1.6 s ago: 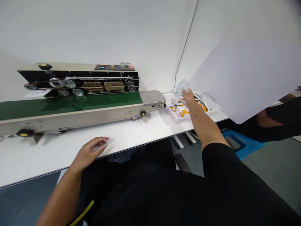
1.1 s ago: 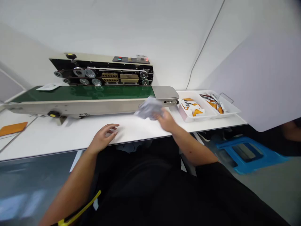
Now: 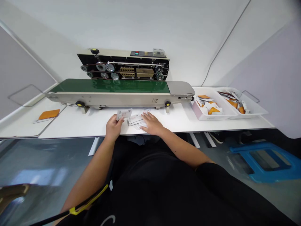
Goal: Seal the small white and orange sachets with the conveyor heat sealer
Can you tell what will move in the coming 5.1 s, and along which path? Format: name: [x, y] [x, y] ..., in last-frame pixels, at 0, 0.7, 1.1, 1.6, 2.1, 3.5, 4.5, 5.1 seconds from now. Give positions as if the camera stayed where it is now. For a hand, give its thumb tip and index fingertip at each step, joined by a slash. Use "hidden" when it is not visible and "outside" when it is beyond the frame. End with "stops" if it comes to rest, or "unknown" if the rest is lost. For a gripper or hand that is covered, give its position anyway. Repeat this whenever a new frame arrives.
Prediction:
small white sachet: [124, 115] [132, 118] [140, 115] [169, 70] [159, 75] [120, 76] stops
small white sachet: hidden hidden hidden hidden hidden [120, 116] [151, 90] [161, 74]
left hand: [123, 118]/[124, 119] [129, 121]/[132, 118] [133, 126]/[134, 117] [132, 124]/[134, 120] [132, 123]/[133, 120] [120, 116]/[121, 114] [131, 123]/[131, 121] [129, 122]/[130, 120]
right hand: [140, 127]/[141, 115] [140, 132]/[136, 115] [144, 121]/[141, 113] [171, 77]/[171, 71] [164, 74]/[166, 72] [141, 124]/[139, 115] [153, 97]/[153, 101] [163, 77]/[163, 77]

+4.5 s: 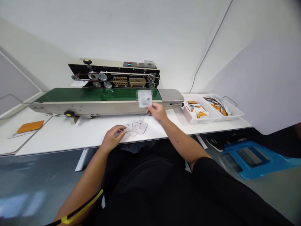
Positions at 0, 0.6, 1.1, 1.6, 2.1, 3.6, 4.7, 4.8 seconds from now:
small white sachet: [145, 99] [153, 83] [141, 84] [141, 84] [141, 84] [141, 84] hidden hidden
small white sachet: hidden hidden hidden [122, 124] [117, 122] [109, 86] stops
left hand: [125, 131]/[126, 129] [124, 130]/[125, 128] [129, 131]/[128, 124] [117, 125]/[117, 124] [115, 125]/[112, 125] [133, 142]/[135, 131] [115, 126]/[113, 127] [119, 128]/[115, 130]
right hand: [147, 105]/[147, 109] [155, 86]/[155, 86] [134, 123]/[132, 116] [130, 133]/[131, 119] [132, 130]/[130, 120] [137, 125]/[134, 118] [134, 137]/[135, 125] [133, 136]/[133, 126]

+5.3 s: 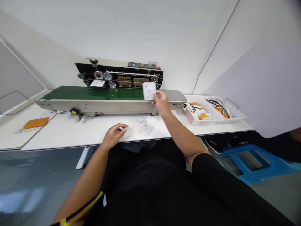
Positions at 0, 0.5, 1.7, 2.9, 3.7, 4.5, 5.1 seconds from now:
small white sachet: [149, 91] [156, 86] [125, 85] [125, 85] [125, 85] hidden hidden
small white sachet: [146, 129] [146, 129] [146, 128] [147, 86] stops
small white sachet: [142, 119] [142, 119] [142, 119] [140, 119] [124, 127] [165, 83] [115, 81]
right hand: [154, 94]/[153, 95] [160, 83]/[160, 84] [147, 123]/[148, 125] [139, 125]/[137, 117] [137, 131]/[134, 125] [164, 83]/[165, 84] [169, 84]/[169, 82]

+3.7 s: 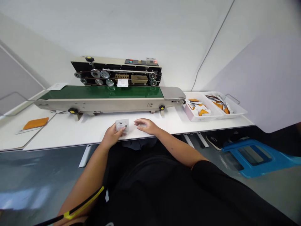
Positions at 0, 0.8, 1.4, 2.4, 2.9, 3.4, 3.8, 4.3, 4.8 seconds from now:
small white sachet: [122, 125] [162, 79] [110, 78] [110, 78] [110, 78] [110, 78] [110, 78] hidden hidden
bunch of white and orange sachets: hidden hidden hidden [195, 106] [195, 106] [195, 105] [195, 104] [193, 93] [203, 93]
left hand: [125, 128]/[125, 126] [128, 131]/[128, 125] [128, 130]/[128, 127] [131, 129]/[130, 127] [132, 130]/[132, 128] stops
right hand: [136, 129]/[133, 123] [163, 80]/[163, 81] [168, 80]/[168, 78] [190, 106]/[190, 98] [191, 105]/[191, 98] unknown

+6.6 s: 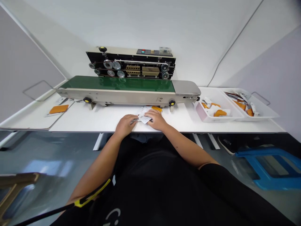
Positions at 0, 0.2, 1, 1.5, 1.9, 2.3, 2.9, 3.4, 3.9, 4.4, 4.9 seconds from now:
small white sachet: [145, 119] [144, 118] [152, 110] [179, 70] [141, 70] [86, 69] stops
small white sachet: hidden hidden hidden [136, 119] [136, 119] [136, 120] [125, 116] [128, 114] [175, 68] [85, 71] [85, 71]
left hand: [137, 121]/[139, 118] [137, 121]/[139, 117] [138, 122]/[138, 113] [138, 122]/[137, 112] [138, 122]/[137, 113] [136, 125]/[138, 117] [118, 114]/[120, 114] [131, 119]/[129, 117] stops
right hand: [147, 122]/[143, 116] [147, 120]/[143, 116] [153, 112]/[155, 105] [179, 77]/[181, 72] unknown

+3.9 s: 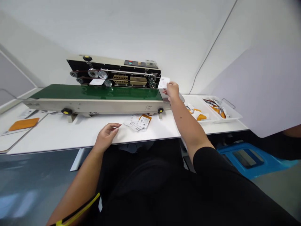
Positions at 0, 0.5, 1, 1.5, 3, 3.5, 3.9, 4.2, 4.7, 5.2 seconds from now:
small white sachet: [164, 83] [76, 87] [76, 87] [76, 87] [76, 87] [76, 87] hidden hidden hidden hidden
small white sachet: [144, 121] [144, 121] [142, 122] [151, 105] [109, 81] stops
small white sachet: hidden hidden hidden hidden hidden hidden [120, 125] [123, 129] [160, 82] [149, 85]
left hand: [118, 128]/[118, 127] [119, 128]/[119, 127] [120, 128]/[120, 127] [119, 128]/[119, 128] [129, 130]/[128, 122] [129, 130]/[130, 127] [114, 127]/[116, 129] [118, 129]/[118, 129] [116, 129]/[116, 127] [125, 124]/[127, 120]
right hand: [167, 83]/[166, 83] [159, 84]/[158, 82] [144, 126]/[141, 118] [154, 105]/[154, 100] [142, 127]/[139, 119] [140, 127]/[138, 120] [137, 128]/[137, 119] [129, 130]/[127, 129] [162, 85]/[162, 84] unknown

